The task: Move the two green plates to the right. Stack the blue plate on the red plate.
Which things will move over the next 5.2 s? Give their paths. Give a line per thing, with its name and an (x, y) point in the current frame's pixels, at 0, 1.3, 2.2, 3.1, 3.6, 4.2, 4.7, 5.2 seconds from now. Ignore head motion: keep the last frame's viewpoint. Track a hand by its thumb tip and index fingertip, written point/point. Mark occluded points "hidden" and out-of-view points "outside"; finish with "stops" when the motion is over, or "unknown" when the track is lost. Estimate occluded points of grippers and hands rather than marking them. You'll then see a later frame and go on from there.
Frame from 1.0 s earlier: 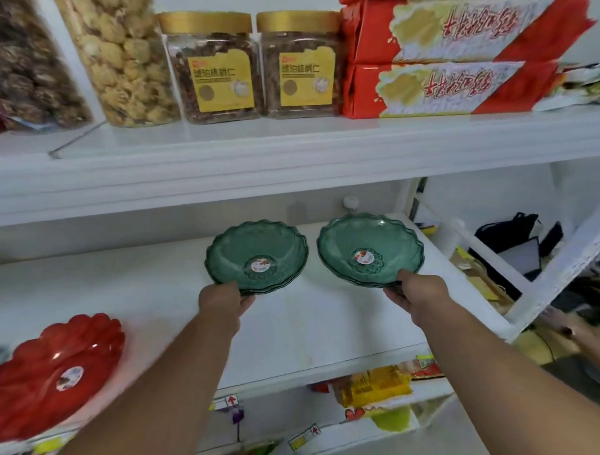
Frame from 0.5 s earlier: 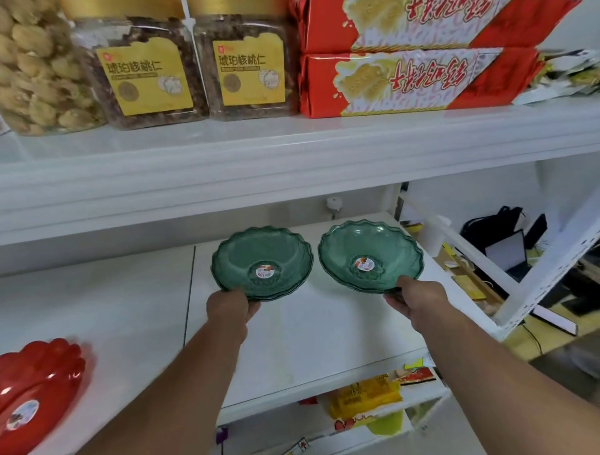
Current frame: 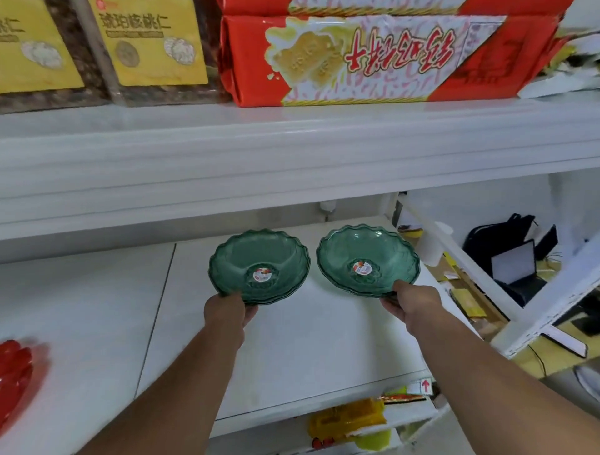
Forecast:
green scalloped plate: (260, 266) (264, 253) stops
green scalloped plate: (367, 261) (358, 245) (359, 236) stops
red scalloped plate: (13, 380) (13, 380) (13, 380) (13, 380) (13, 380) (13, 380) (13, 380) outside
left hand: (241, 293)/(240, 290) (255, 273)/(252, 272) (217, 315)/(201, 299) (62, 446)/(44, 419) outside outside outside outside
right hand: (392, 286)/(391, 288) (383, 264)/(381, 263) (304, 298)/(321, 282) (153, 403)/(173, 353) outside/(22, 403) outside outside outside/(19, 401)

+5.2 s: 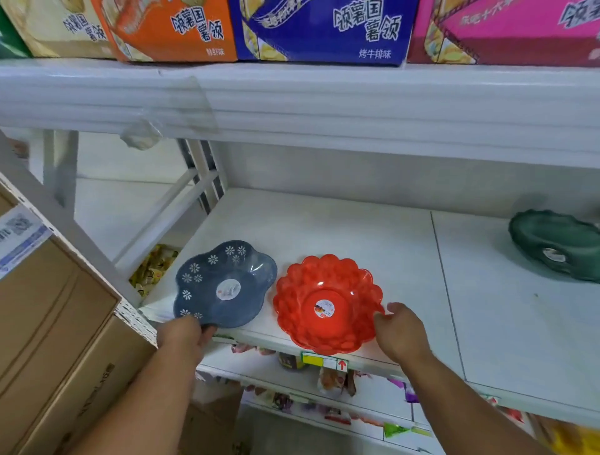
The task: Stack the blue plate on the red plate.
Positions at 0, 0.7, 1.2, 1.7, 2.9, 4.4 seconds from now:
red scalloped plate: (327, 304) (345, 318) (361, 322) (355, 344) (528, 371) outside
blue flower-patterned plate: (226, 284) (300, 277) (319, 299) (323, 303) (456, 307) (584, 352)
left hand: (197, 321)/(197, 314) (258, 295)/(260, 290) (275, 302)/(278, 299) (279, 301)/(283, 299) (439, 298)/(449, 295) outside
right hand: (377, 312)/(382, 311) (386, 323)/(374, 330) (383, 326)/(372, 326) (385, 320)/(373, 322) (578, 361)/(566, 354) outside

